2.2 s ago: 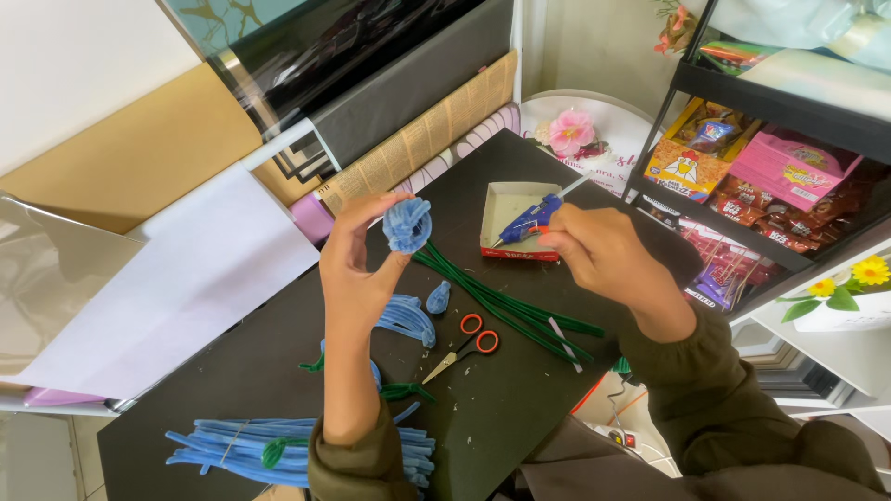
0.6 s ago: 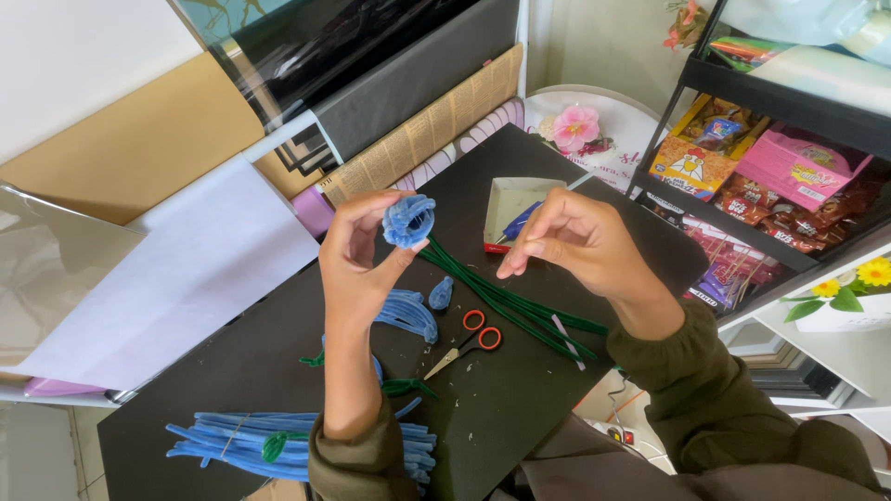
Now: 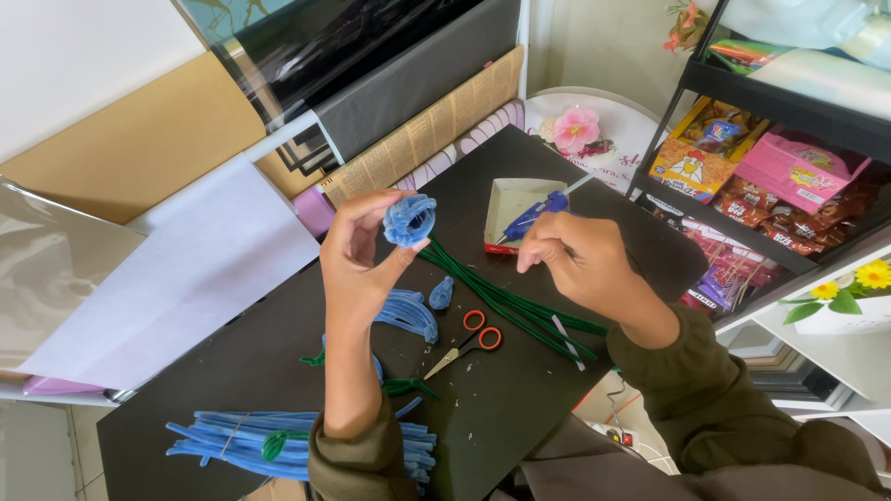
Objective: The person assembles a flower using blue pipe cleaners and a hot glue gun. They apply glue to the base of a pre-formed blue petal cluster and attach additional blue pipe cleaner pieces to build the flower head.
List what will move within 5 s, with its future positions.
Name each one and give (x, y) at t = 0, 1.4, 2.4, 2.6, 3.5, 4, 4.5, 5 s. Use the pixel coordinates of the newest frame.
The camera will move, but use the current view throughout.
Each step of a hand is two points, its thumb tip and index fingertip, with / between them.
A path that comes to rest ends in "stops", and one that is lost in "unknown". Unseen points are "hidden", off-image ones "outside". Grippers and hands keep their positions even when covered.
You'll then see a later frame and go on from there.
blue pipe cleaner flower head: (409, 221) (464, 243) stops
left hand: (432, 239)/(399, 196) (472, 255)/(476, 218) (483, 252)/(469, 213) (482, 252)/(466, 213) (486, 255)/(468, 215) (488, 256)/(468, 220) (486, 265)/(462, 220) (487, 266)/(460, 220)
right hand: (525, 240)/(531, 261) (523, 234)/(533, 257) (531, 241)/(530, 244) (537, 239)/(534, 242) (527, 234)/(522, 230) (530, 222)/(536, 247) (525, 225)/(539, 248) (527, 234)/(529, 240)

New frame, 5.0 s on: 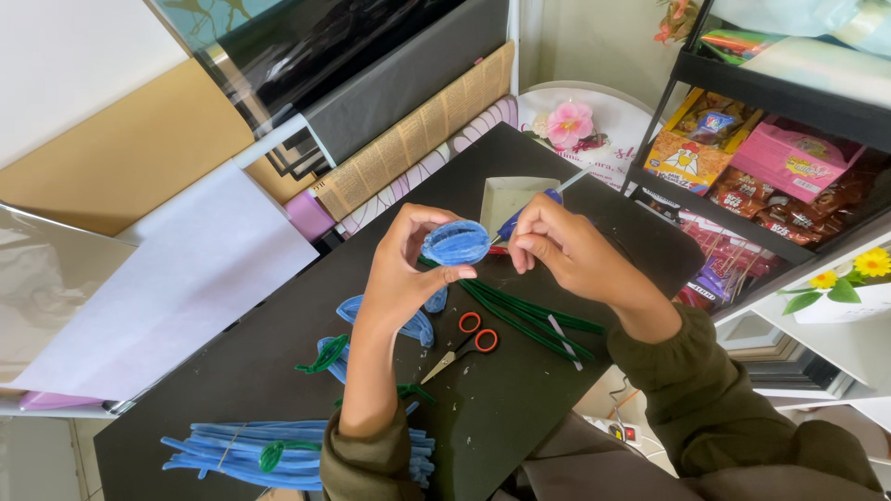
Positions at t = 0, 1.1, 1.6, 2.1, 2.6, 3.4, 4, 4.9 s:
blue pipe cleaner flower head: (457, 242) (460, 246) (453, 254) (492, 325) (492, 325) (464, 370) (443, 404) (404, 384)
left hand: (477, 271)/(448, 224) (481, 265)/(455, 224) (480, 273)/(478, 205) (481, 248)/(470, 210) (375, 222)/(391, 249) (424, 416)/(448, 423) (435, 405)/(445, 357) (373, 376)/(398, 357)
right hand: (518, 236)/(520, 242) (515, 229)/(506, 213) (490, 245)/(488, 233) (487, 253)/(471, 243) (485, 496)/(449, 426) outside (461, 437)/(433, 382) (470, 358)/(470, 356)

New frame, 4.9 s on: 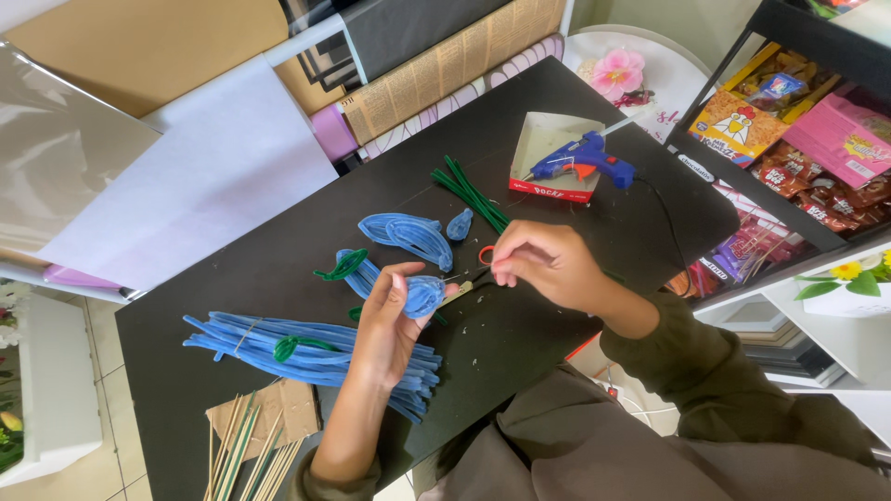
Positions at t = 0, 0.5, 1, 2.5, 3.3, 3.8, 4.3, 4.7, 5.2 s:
blue pipe cleaner flower head: (422, 295) (414, 287) (434, 241) (467, 254) (470, 234) (474, 216) (490, 226) (492, 227) (489, 234)
blue hot glue gun: (582, 159) (582, 159) (582, 159) (582, 159) (579, 153) (607, 130) (589, 187) (563, 211) (551, 219)
left hand: (396, 278)/(421, 267) (390, 264)/(413, 267) (420, 240)/(426, 213) (481, 271)/(462, 223) (495, 240)/(480, 219) (493, 227)/(474, 199) (506, 238)/(489, 205) (509, 239)/(492, 205) (500, 241)/(489, 207)
right hand: (496, 270)/(497, 268) (518, 219)/(517, 237) (488, 242)/(484, 239) (494, 265)/(491, 235) (574, 174)/(612, 159) (608, 164)/(638, 147) (578, 239)/(592, 200) (554, 262)/(559, 214) (549, 272)/(559, 227)

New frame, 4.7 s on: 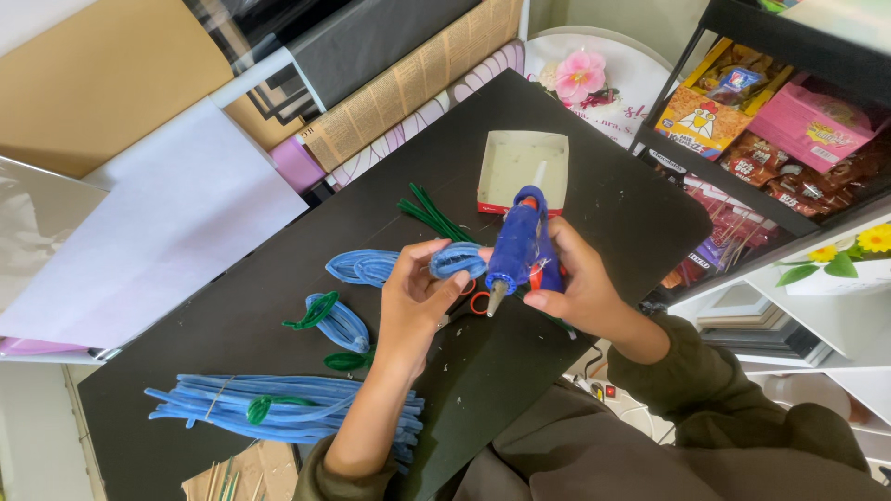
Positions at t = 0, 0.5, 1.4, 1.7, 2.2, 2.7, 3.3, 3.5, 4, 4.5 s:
blue pipe cleaner flower head: (457, 262) (455, 268) (438, 270) stops
blue hot glue gun: (523, 246) (515, 250) (556, 238) (555, 240) (552, 240) (559, 236) stops
left hand: (472, 278)/(452, 242) (464, 279)/(450, 244) (451, 289)/(438, 269) (453, 286)/(436, 269) stops
right hand: (518, 306)/(520, 250) (518, 308)/(524, 258) (551, 266)/(590, 245) (556, 267)/(592, 248) (559, 267)/(590, 256) (560, 259)/(597, 242) (559, 261)/(594, 244) (564, 256)/(600, 242) (562, 257)/(601, 242) (557, 263)/(600, 243)

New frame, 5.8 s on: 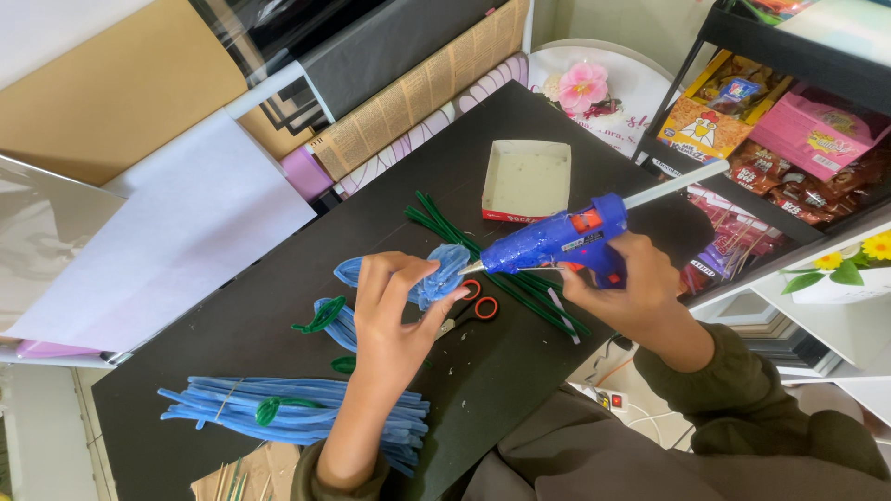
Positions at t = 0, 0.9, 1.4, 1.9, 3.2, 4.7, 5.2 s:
blue pipe cleaner flower head: (441, 273) (429, 263) (430, 269) (449, 293) (455, 302) (441, 289) (429, 266)
blue hot glue gun: (567, 239) (578, 175) (548, 179) stops
left hand: (460, 287)/(439, 269) (445, 283)/(418, 259) (447, 292)/(419, 262) (468, 309)/(441, 282) (453, 317)/(454, 300) (448, 309)/(435, 298) (422, 290)/(405, 261)
right hand: (565, 265)/(608, 245) (577, 217)/(615, 186) (544, 199)/(570, 167) (468, 311)/(453, 277) (467, 307)/(457, 293) (456, 309)/(443, 271) (440, 279)/(419, 245)

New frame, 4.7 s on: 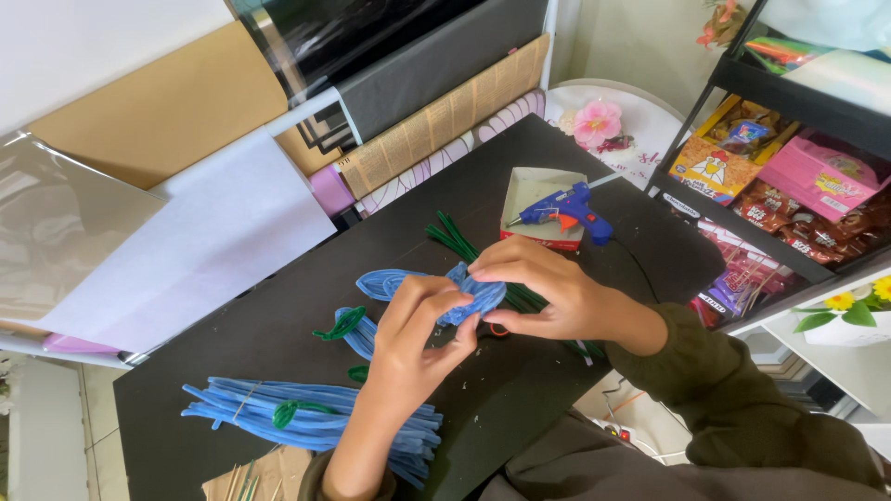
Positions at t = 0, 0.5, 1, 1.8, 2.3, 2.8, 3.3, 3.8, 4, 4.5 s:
blue pipe cleaner flower head: (473, 295) (462, 274) (456, 279) (465, 312) (465, 325) (459, 294) (459, 295) (469, 298) (462, 297) (452, 291)
left hand: (478, 314)/(468, 302) (454, 296)/(442, 267) (444, 305)/(429, 276) (443, 322)/(439, 288) (443, 344)/(437, 306) (421, 318)/(413, 287) (294, 317)/(291, 341) (381, 320)/(395, 347) (423, 337)/(381, 369) (446, 322)/(434, 281)
right hand: (485, 315)/(477, 278) (471, 287)/(455, 253) (470, 303)/(462, 246) (491, 328)/(484, 296) (502, 346)/(488, 295) (471, 314)/(467, 269) (474, 314)/(469, 277) (488, 314)/(475, 271) (492, 302)/(461, 267) (474, 279)/(454, 267)

